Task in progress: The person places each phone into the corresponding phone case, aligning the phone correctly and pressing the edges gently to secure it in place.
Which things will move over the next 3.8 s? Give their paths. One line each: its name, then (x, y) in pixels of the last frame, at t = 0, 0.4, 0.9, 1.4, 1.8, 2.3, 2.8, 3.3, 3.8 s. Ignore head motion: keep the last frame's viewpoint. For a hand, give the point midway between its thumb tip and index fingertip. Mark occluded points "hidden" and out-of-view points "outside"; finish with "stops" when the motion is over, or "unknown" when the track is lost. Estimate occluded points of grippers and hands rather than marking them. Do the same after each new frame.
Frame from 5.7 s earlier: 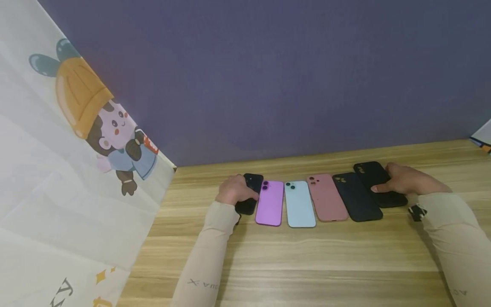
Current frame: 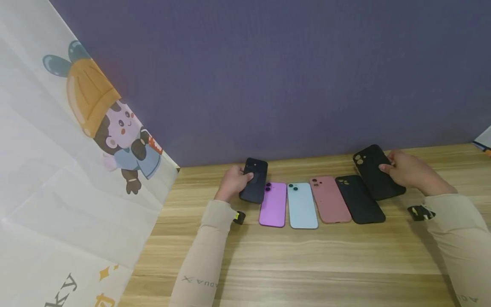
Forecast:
dark gray smartphone: (254, 181) (258, 177) (262, 176) (266, 175) (269, 174) (271, 172) (272, 171) (275, 171) (277, 172)
black phone case: (379, 172) (377, 170) (375, 166) (374, 162) (371, 160) (364, 155) (360, 153) (357, 152) (354, 154)
left hand: (252, 175) (255, 171) (259, 170) (263, 170) (264, 167) (266, 166) (265, 165) (268, 164) (272, 166)
right hand: (391, 163) (388, 158) (389, 153) (388, 154) (387, 150) (383, 144) (378, 143) (374, 143) (371, 144)

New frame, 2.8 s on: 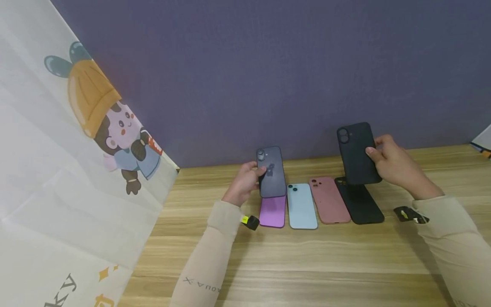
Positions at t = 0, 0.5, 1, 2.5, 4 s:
dark gray smartphone: (272, 171) (275, 172) (277, 173) (283, 175) (288, 174)
black phone case: (359, 153) (356, 153) (353, 154) (342, 161) (336, 164)
left hand: (265, 165) (267, 165) (272, 167) (277, 167) (283, 167)
right hand: (376, 144) (372, 144) (369, 144) (356, 150) (348, 154)

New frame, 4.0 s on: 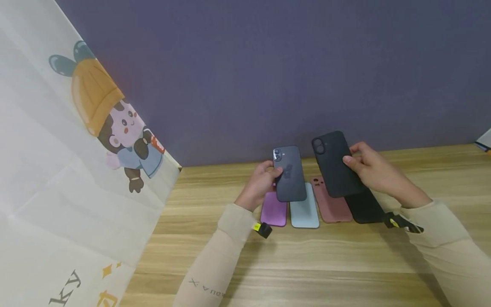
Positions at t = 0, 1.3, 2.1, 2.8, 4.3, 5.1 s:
dark gray smartphone: (289, 174) (295, 173) (297, 174) (297, 174) (300, 179) (302, 182)
black phone case: (338, 164) (330, 169) (329, 169) (329, 169) (322, 175) (320, 178)
left hand: (285, 167) (291, 166) (293, 168) (292, 169) (301, 173) (303, 174)
right hand: (350, 154) (342, 159) (341, 160) (340, 160) (333, 167) (331, 170)

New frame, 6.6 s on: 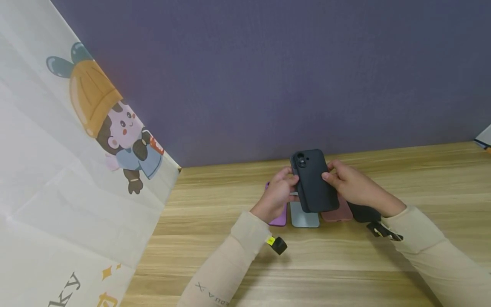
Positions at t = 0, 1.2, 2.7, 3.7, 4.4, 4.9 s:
black phone case: (316, 181) (315, 182) (304, 175) (318, 191) (321, 194) (323, 198)
left hand: (304, 176) (310, 175) (300, 170) (316, 181) (319, 184) (322, 186)
right hand: (326, 174) (323, 176) (317, 185) (328, 170) stops

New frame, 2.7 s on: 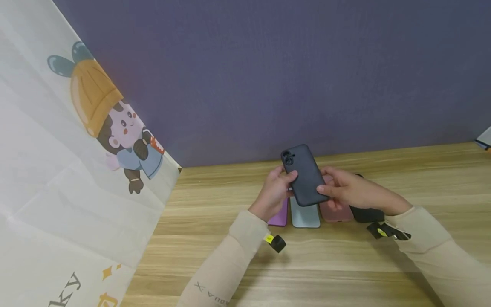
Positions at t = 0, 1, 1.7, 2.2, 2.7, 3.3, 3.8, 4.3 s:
black phone case: (305, 175) (319, 191) (322, 194) (324, 198) (326, 201) (325, 202) (325, 206) (324, 199)
left hand: (301, 169) (317, 181) (320, 183) (323, 186) stops
right hand: (318, 185) (329, 169) (331, 167) (328, 169) (324, 173) (325, 174) (323, 175) (327, 166)

